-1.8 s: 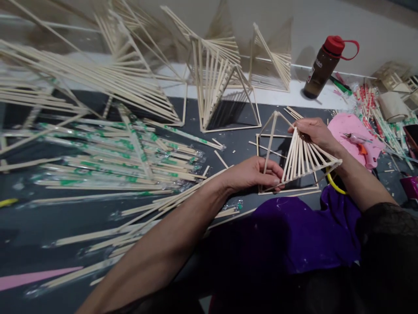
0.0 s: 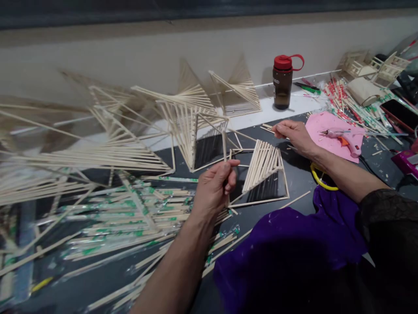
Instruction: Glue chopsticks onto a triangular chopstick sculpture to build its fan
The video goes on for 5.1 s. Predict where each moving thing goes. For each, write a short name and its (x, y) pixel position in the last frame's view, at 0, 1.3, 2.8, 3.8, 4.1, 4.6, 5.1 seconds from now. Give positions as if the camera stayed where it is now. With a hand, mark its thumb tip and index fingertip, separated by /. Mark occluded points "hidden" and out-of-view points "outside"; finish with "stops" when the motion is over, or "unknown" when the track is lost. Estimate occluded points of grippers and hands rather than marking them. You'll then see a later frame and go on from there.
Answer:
triangular chopstick fan sculpture: (259, 169) (202, 167) (266, 167) (262, 169) stops
short bare wooden chopstick: hidden (249, 167) (254, 156) (247, 171) (251, 169) (243, 170) (245, 167)
left hand: (236, 163)/(239, 165) (88, 167)/(125, 181) (238, 177)/(243, 166) (239, 191)/(242, 195) (245, 194)/(245, 196) (244, 189)/(242, 195) (243, 188)/(242, 196)
right hand: (275, 127)/(272, 132) (263, 166)/(264, 166) (258, 133)/(264, 128) (248, 146)/(253, 146) (248, 148)/(253, 148) (257, 125)/(256, 128) (259, 128)/(258, 131)

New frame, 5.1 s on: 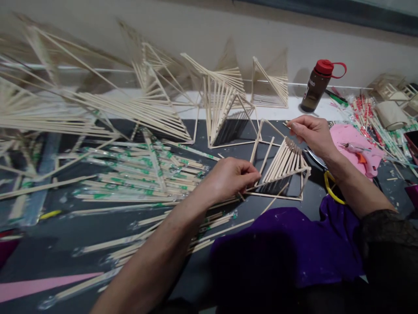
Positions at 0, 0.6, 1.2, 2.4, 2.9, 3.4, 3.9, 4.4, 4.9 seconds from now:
short bare wooden chopstick: (266, 158) (210, 126) (237, 150) hidden hidden (236, 161) stops
longer bare wooden chopstick: hidden hidden (305, 126) (261, 95) (274, 120) (280, 127) (278, 125) (282, 129) (286, 146)
left hand: (261, 177)/(257, 185) (230, 164)/(226, 165) (230, 164)/(224, 168) (259, 168)/(256, 168) (265, 167)/(260, 168) (269, 170)/(265, 172) (268, 168)/(263, 169) (268, 170)/(265, 172) (277, 177)/(273, 181)
right hand: (291, 125)/(288, 128) (311, 130)/(308, 132) (309, 132)/(307, 133) (312, 129)/(308, 132) (316, 162)/(302, 164) unknown

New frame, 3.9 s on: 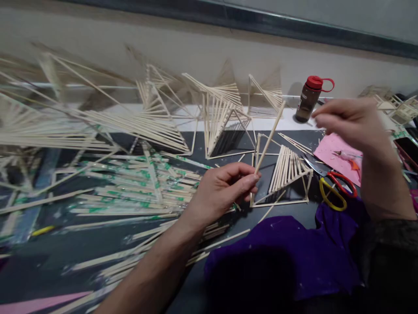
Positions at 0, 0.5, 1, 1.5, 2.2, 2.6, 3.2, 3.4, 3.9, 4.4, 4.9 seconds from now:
longer bare wooden chopstick: (270, 138) (274, 141) (280, 156) (272, 165) (274, 169) stops
left hand: (261, 178)/(258, 179) (262, 180)/(259, 181) (271, 187)/(268, 191) (265, 192)/(267, 195) (268, 198)/(271, 200) (269, 198)/(269, 199) (271, 198)/(267, 200) (271, 198)/(267, 200) (270, 200)/(267, 201) (267, 202)/(271, 201) (266, 201)/(271, 197)
right hand: (318, 121)/(312, 120) (302, 128)/(304, 133) (288, 128)/(287, 129) (279, 139)/(279, 139) (279, 143)/(279, 144) (280, 141)/(278, 144) (281, 142)/(276, 146) stops

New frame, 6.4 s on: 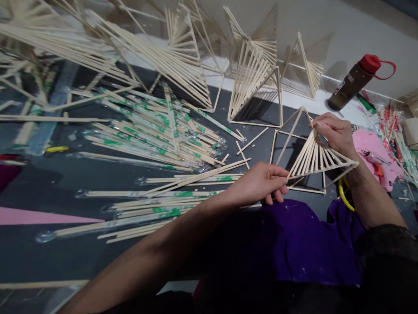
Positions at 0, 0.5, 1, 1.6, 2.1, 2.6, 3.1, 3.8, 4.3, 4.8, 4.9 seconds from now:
longer bare wooden chopstick: (300, 154) (300, 153) (300, 153) (299, 154) (300, 153) (299, 153) (301, 152) (284, 129) outside outside outside
left hand: (287, 182)/(294, 179) (287, 182)/(293, 180) (286, 182)/(293, 180) (287, 175)/(290, 181) (287, 180)/(290, 183) (287, 180)/(288, 182) (291, 178)/(286, 182) (315, 199)/(304, 187) outside/(319, 278) outside/(318, 298) (360, 312)/(333, 287)
right hand: (314, 126)/(311, 129) (314, 126)/(312, 130) (314, 126)/(312, 130) (314, 126)/(312, 130) (314, 126)/(311, 130) (313, 128)/(309, 132) (319, 121)/(310, 124) (339, 215)/(326, 207) outside/(310, 289) (341, 303)/(329, 288) (355, 285)/(342, 272)

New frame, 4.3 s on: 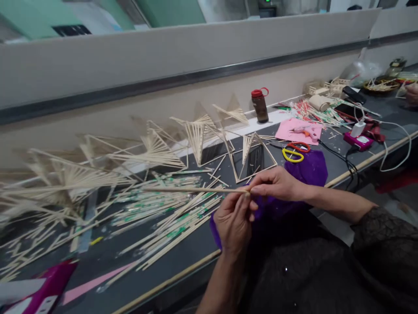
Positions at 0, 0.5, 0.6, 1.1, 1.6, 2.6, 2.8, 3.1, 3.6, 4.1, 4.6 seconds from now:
longer bare wooden chopstick: (193, 190) (266, 240) (268, 228) (267, 205) (261, 199) (228, 175) (226, 176) (221, 175) (204, 176) (200, 176) (231, 171)
red and yellow handled scissors: (292, 151) (292, 151) (292, 151) (291, 155) (294, 137) (259, 166) (259, 165) (259, 168) (260, 171) (262, 170) (263, 167)
left hand: (250, 194)/(251, 191) (282, 205)/(276, 212) (285, 194)/(280, 199) (279, 180)/(279, 181) (268, 174)/(271, 173) (235, 168)/(233, 163) (233, 170)/(232, 167) (236, 170)/(234, 170) (237, 171)/(234, 173) (237, 176)/(237, 176) (241, 168)/(234, 173)
right hand: (250, 194)/(247, 197) (279, 200)/(279, 202) (283, 186)/(280, 188) (295, 157)/(293, 150) (298, 145)/(296, 130) (262, 182)/(253, 160) (261, 180)/(252, 158) (261, 185)/(250, 161) (261, 189)/(249, 164) (266, 176)/(252, 165) (268, 172)/(253, 163)

